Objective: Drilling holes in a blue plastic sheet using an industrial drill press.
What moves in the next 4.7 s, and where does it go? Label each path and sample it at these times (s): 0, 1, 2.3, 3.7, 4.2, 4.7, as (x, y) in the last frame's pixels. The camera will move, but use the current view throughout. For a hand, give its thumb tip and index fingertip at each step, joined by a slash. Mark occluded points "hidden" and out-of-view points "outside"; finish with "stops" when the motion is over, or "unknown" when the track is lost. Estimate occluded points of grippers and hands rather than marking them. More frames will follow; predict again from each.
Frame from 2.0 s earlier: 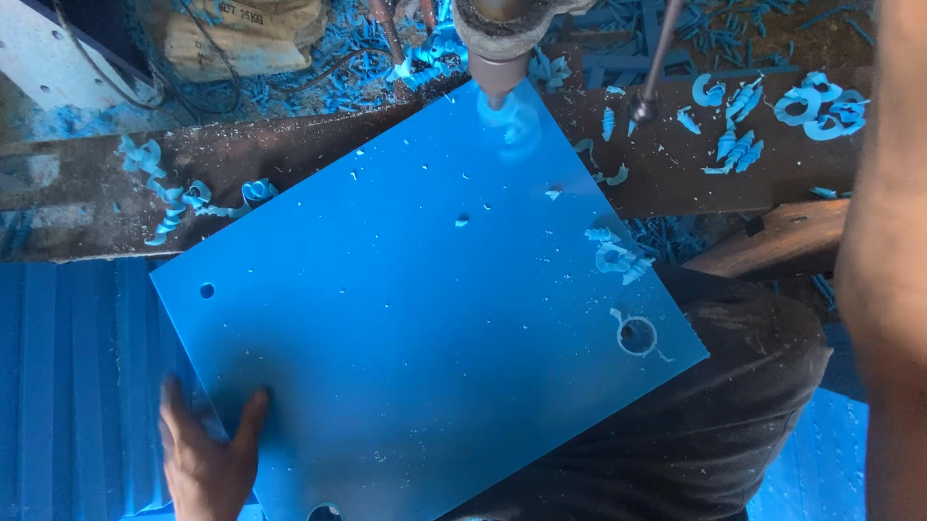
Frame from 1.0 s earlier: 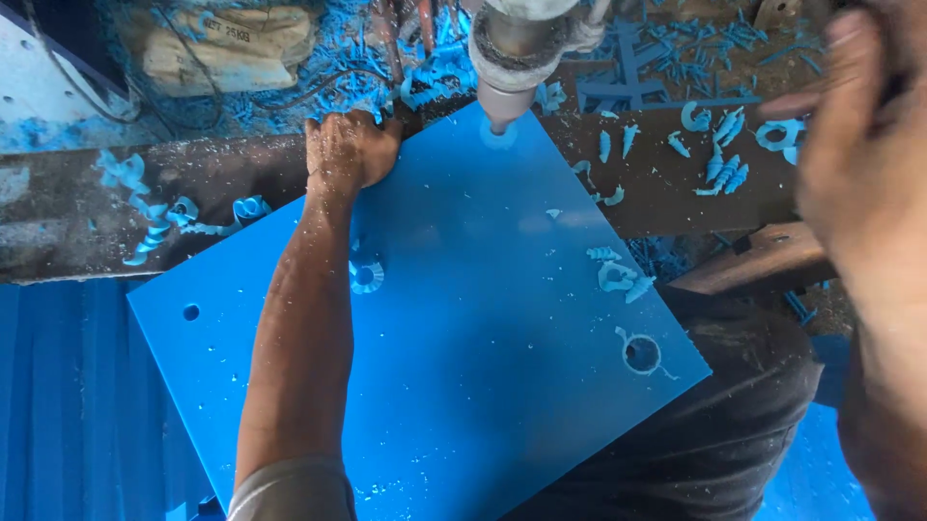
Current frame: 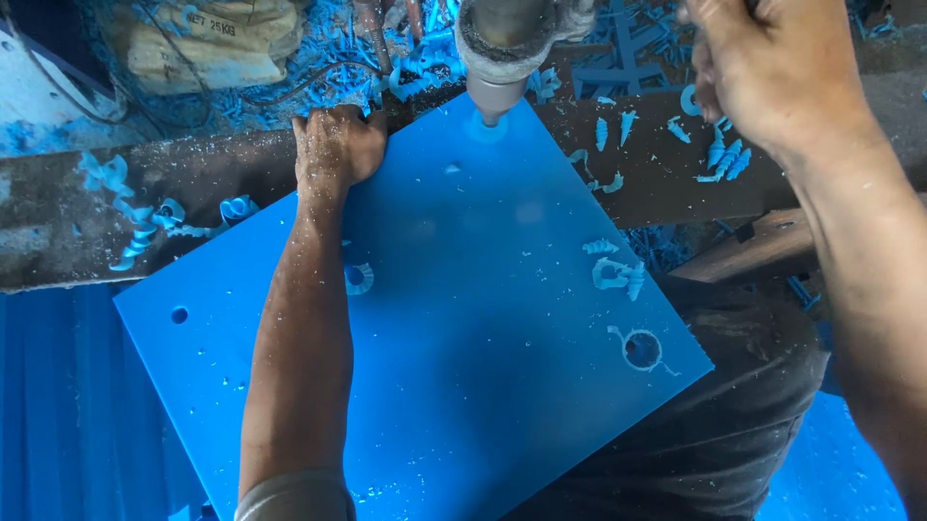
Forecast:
blue plastic sheet: (414, 331) (415, 333) (418, 329) (439, 330) (435, 327) (428, 327)
metal drill press feed handle: (753, 14) (737, 27) (718, 24) (700, 7) (693, 3) (690, 5)
left hand: (373, 110)/(353, 126) (369, 109)/(351, 122) (368, 105)/(350, 122) (366, 111)/(361, 102) (370, 99)/(357, 115) (368, 97)/(358, 119)
right hand: outside/(680, 39) outside/(690, 54) (678, 7)/(694, 31) outside/(672, 8) outside outside/(656, 9)

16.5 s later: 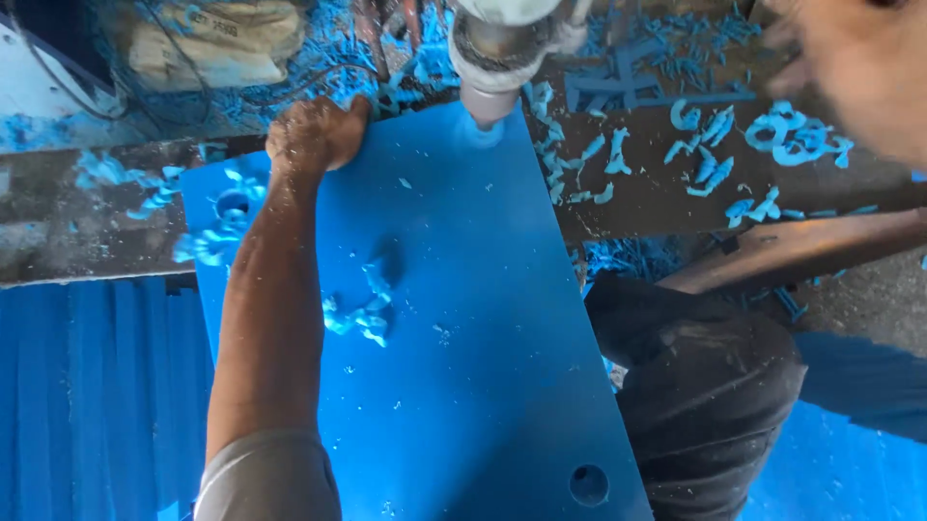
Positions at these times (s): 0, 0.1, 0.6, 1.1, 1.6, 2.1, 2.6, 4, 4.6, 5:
metal drill press feed handle: hidden (824, 22) (740, 34) (729, 31) (734, 32) (727, 25) (717, 30) (706, 26) (706, 25) (691, 29)
left hand: (363, 98)/(330, 119) (358, 94)/(327, 116) (356, 90)/(326, 111) (353, 89)/(324, 113) (352, 87)/(323, 112) (352, 87)/(322, 106) stops
right hand: (769, 12)/(768, 19) (738, 17)/(734, 13) (696, 11)/(685, 37) (675, 8)/(692, 58) (678, 6)/(685, 64) outside/(682, 41) (674, 1)/(674, 39) (670, 3)/(668, 47) (670, 5)/(668, 49) (663, 1)/(676, 43)

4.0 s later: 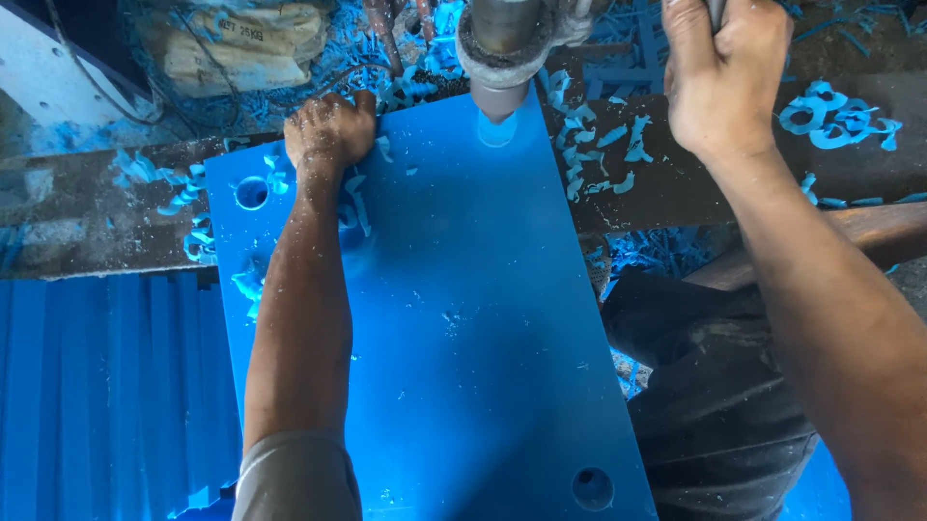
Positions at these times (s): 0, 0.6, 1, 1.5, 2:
metal drill press feed handle: (716, 14) (716, 14) (702, 18) stops

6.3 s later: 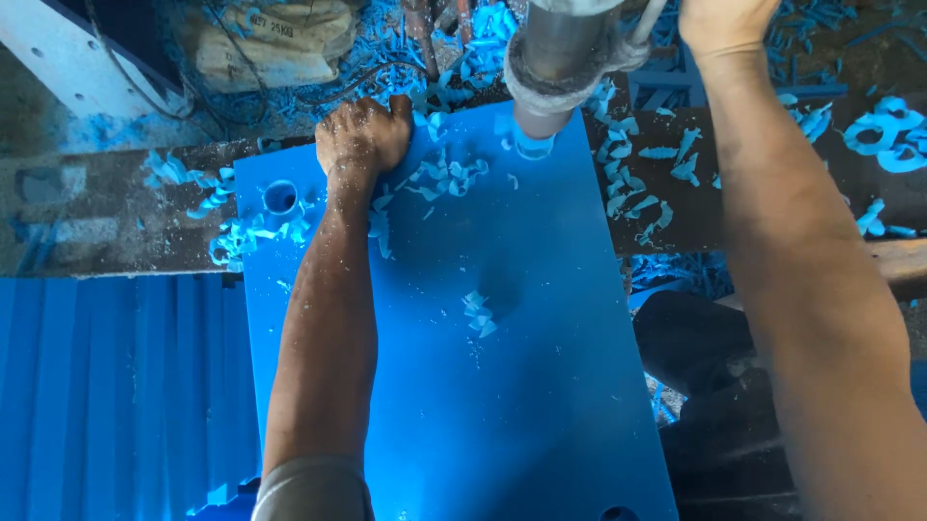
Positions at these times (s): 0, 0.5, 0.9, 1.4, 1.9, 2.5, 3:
clump of blue plastic shavings: hidden (541, 147) (541, 147) (541, 147) (854, 30) hidden hidden

